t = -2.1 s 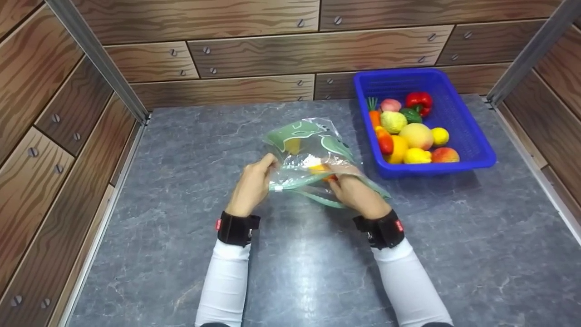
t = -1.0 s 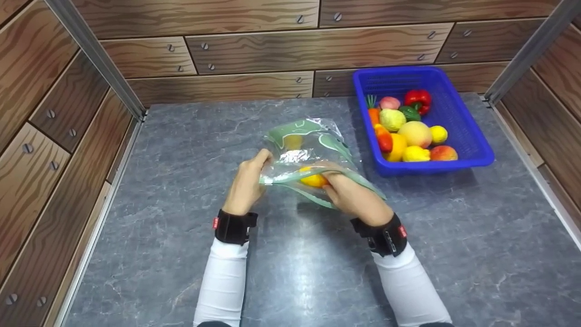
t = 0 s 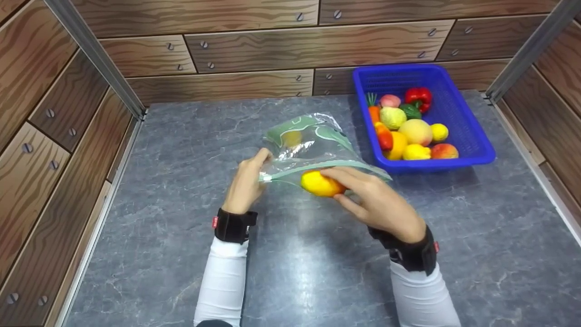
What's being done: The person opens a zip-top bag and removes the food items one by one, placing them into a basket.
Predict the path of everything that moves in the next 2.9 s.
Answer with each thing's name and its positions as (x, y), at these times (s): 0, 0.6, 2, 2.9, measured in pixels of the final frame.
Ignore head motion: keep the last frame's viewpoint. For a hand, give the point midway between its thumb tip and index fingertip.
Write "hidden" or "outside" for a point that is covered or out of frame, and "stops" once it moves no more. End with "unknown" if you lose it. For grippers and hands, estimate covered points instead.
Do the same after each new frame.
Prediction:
red and yellow mango: (322, 183) (362, 162) (409, 133) (412, 133)
left hand: (272, 176) (281, 168) stops
right hand: (335, 189) (379, 169) (421, 137) (346, 202)

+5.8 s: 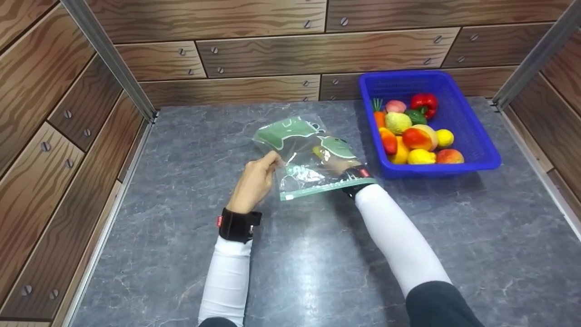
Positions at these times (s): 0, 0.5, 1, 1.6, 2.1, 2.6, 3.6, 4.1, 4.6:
yellow pear: hidden (317, 155) (324, 165) (334, 181) (337, 185) (342, 187) (366, 185) (396, 150) (421, 121)

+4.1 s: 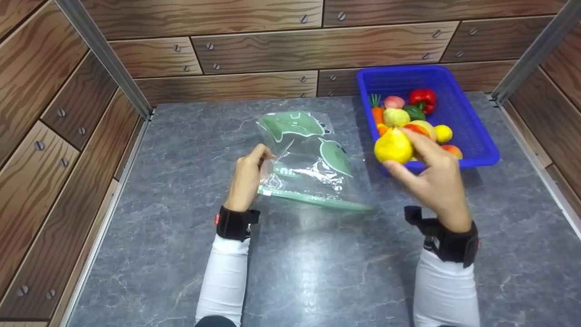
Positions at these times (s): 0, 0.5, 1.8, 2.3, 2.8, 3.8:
yellow pear: (393, 147) (419, 117) (434, 107) (433, 114) stops
right hand: (398, 152) (422, 122) (438, 113) (438, 107) (425, 99) (379, 152)

